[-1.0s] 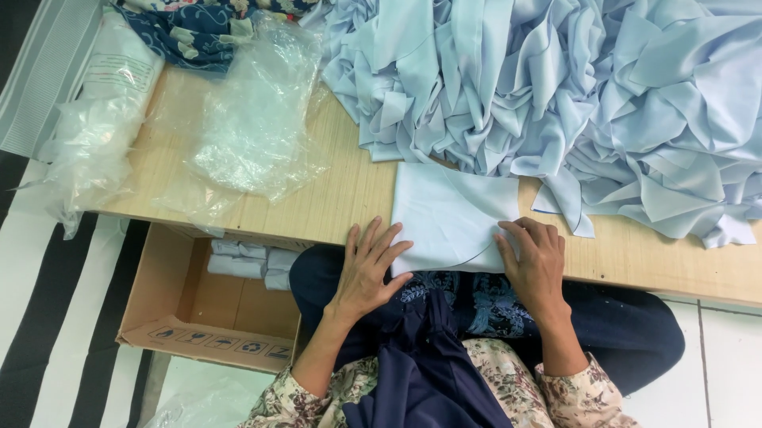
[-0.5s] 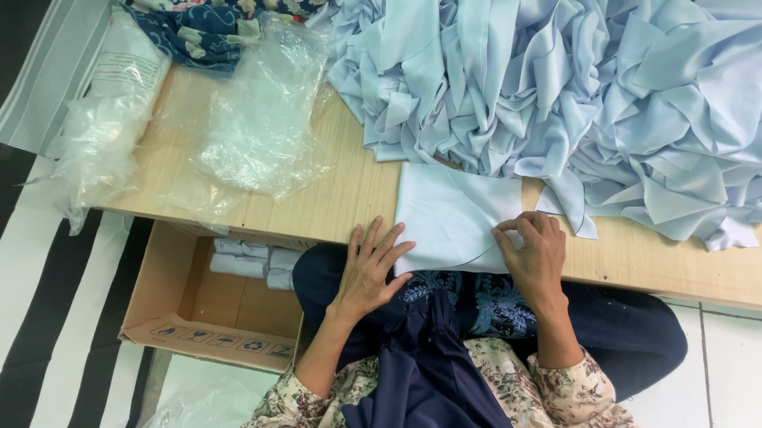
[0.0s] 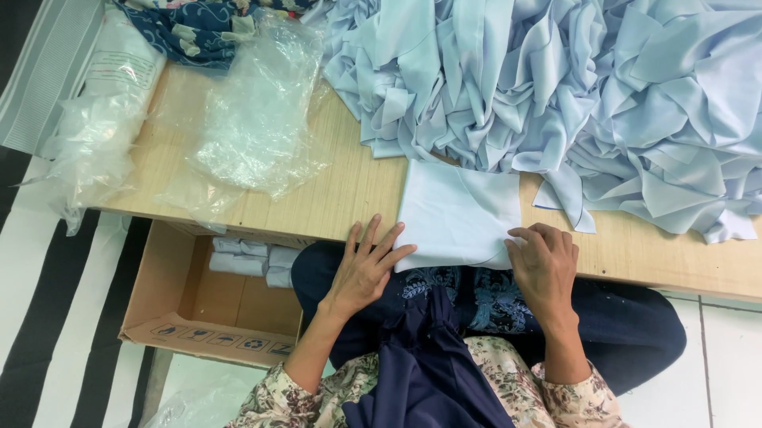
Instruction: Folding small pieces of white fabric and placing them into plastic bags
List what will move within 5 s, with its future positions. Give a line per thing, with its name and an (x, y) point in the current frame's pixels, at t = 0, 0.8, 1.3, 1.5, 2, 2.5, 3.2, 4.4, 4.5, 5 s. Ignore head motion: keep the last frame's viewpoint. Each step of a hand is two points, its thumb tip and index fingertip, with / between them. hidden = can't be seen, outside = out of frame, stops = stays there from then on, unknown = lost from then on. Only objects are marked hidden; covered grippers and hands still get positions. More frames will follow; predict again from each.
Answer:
small white fabric piece: (458, 216) (456, 227) (453, 219) (453, 217) (454, 216) (455, 217) (456, 234) stops
left hand: (393, 264)/(416, 245) (410, 275)/(413, 266) (394, 247)/(399, 243) (397, 237)/(398, 230) (396, 222)/(392, 210) (397, 187)/(391, 185) (393, 238)/(397, 229) (482, 239)/(489, 227) stops
right hand: (511, 244)/(512, 234) (454, 272)/(446, 257) (511, 242)/(512, 242) (512, 230)/(511, 228) (515, 217)/(519, 208) (503, 195)/(515, 196) (524, 228)/(521, 222) (515, 228)/(526, 216) (508, 230)/(523, 218) (503, 234)/(508, 211)

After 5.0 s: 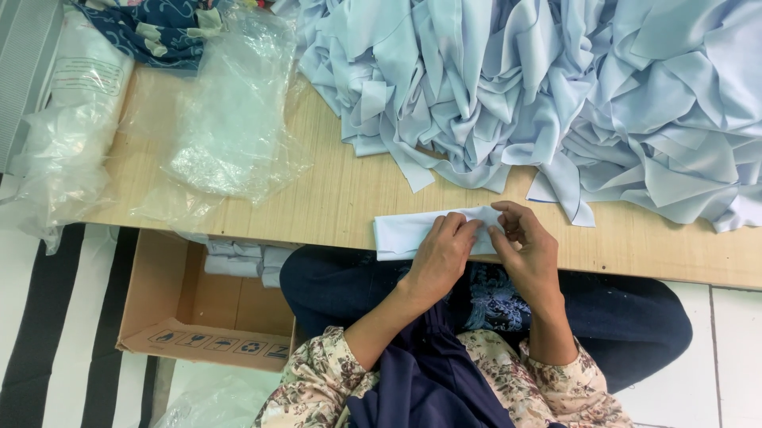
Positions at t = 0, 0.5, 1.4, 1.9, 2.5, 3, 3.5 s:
left hand: (471, 236)/(480, 222) (455, 225)/(470, 199) (452, 228)/(458, 210) (453, 225)/(461, 202) (455, 222)/(457, 201) (445, 222)/(454, 209) (420, 223)/(429, 209)
right hand: (493, 230)/(497, 206) (477, 238)/(485, 186) (457, 245)/(482, 216) (471, 236)/(477, 210) (481, 235)/(468, 204) (489, 232)/(496, 215) (465, 233)/(473, 220)

